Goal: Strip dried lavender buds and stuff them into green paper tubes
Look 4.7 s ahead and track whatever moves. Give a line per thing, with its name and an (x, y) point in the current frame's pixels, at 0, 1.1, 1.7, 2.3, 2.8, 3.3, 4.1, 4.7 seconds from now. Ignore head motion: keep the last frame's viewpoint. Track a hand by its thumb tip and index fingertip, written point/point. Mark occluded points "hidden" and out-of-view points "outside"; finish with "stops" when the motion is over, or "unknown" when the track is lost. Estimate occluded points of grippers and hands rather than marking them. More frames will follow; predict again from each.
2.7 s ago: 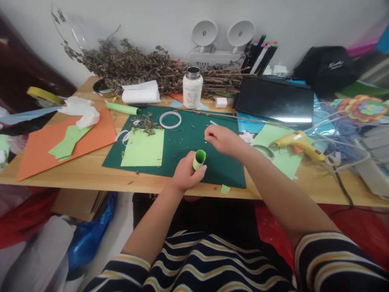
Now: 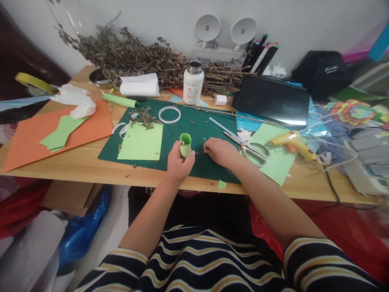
green paper tube: (185, 146) (186, 155) (187, 148) (189, 149) (188, 153) (204, 145) (204, 134) (205, 134)
left hand: (191, 152)/(187, 153) (194, 154)/(194, 147) (192, 155)/(189, 155) (192, 156)/(189, 157) (194, 156)/(189, 157) (196, 160)/(191, 153) (143, 124)/(144, 126) (125, 114)/(127, 113)
right hand: (207, 151)/(206, 153) (186, 149)/(182, 149) (202, 141)/(198, 137) (199, 131)/(200, 136) (196, 147)/(195, 152) (192, 156)/(189, 150) (195, 137)/(195, 132) (196, 137)/(195, 133)

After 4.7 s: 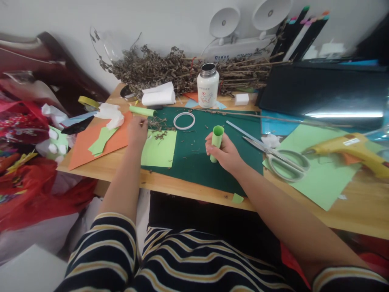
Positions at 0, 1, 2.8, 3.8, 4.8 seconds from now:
left hand: (145, 123)/(146, 122) (156, 135)/(157, 135) (155, 136)/(156, 134) (164, 131)/(162, 132) (154, 123)/(153, 127)

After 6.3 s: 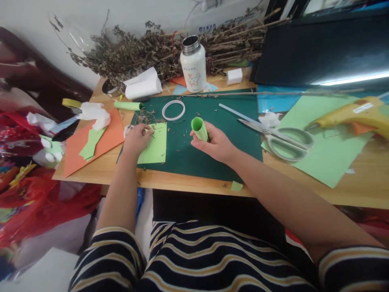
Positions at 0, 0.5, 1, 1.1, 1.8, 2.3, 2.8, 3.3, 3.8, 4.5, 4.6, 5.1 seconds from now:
handful of dried lavender buds: (147, 129) (140, 126) (142, 124) (143, 124) (146, 121) (155, 121) (171, 120) (199, 119) (193, 125) stops
left hand: (150, 131)/(150, 131) (140, 120)/(139, 125) (160, 126)/(164, 123) (161, 124)/(165, 123) (145, 114)/(145, 116) (136, 91)/(137, 119) (161, 54)/(191, 99) (174, 64)/(194, 89) (173, 134)/(205, 102) (190, 164)/(206, 101) (188, 155)/(200, 96) (188, 125)/(178, 82)

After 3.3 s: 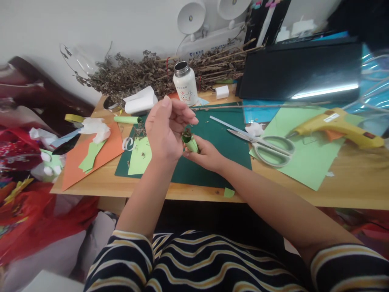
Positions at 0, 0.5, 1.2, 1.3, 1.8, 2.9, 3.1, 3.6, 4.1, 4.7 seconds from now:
left hand: (163, 93)/(181, 111) (162, 148)/(189, 121) (177, 172)/(190, 120) (176, 165)/(186, 116) (177, 139)/(168, 105) (168, 140)/(176, 116) (181, 140)/(184, 123) (193, 144)/(188, 142) (185, 151)/(180, 142) (189, 144)/(182, 143)

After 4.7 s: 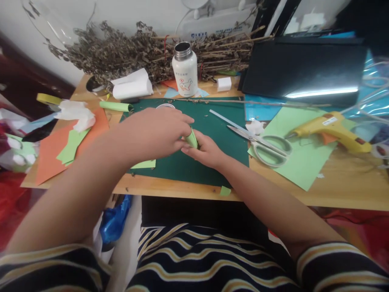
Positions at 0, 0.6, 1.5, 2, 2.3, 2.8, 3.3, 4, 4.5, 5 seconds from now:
green paper tube: (191, 139) (195, 130) (208, 116) (204, 119) (202, 120) (197, 132) (195, 126) (187, 130) (191, 124) (192, 129)
right hand: (181, 150)/(184, 146) (186, 144)/(187, 139) (197, 127)/(197, 126) (195, 129)/(195, 127) (192, 129)/(193, 127) (188, 135)/(189, 133) (189, 134)/(190, 132) (183, 138)/(183, 134) (185, 134)/(185, 131) (183, 137)/(184, 132)

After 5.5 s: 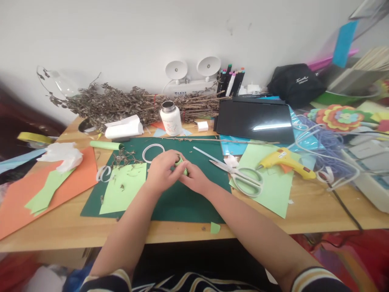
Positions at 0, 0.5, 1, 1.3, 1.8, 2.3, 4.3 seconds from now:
green paper tube: (182, 166) (159, 165) (140, 198) (189, 196) (189, 181) (197, 187) (211, 192)
left hand: (184, 160)/(176, 167) (137, 167)/(125, 164) (131, 247)/(121, 249) (195, 217)/(193, 223) (196, 186)/(189, 185) (190, 187)/(191, 183) unknown
right hand: (174, 174)/(171, 165) (195, 165)/(197, 175) (231, 230)/(222, 206) (267, 246)/(259, 227) (274, 224)/(268, 207) (274, 225)/(269, 208) unknown

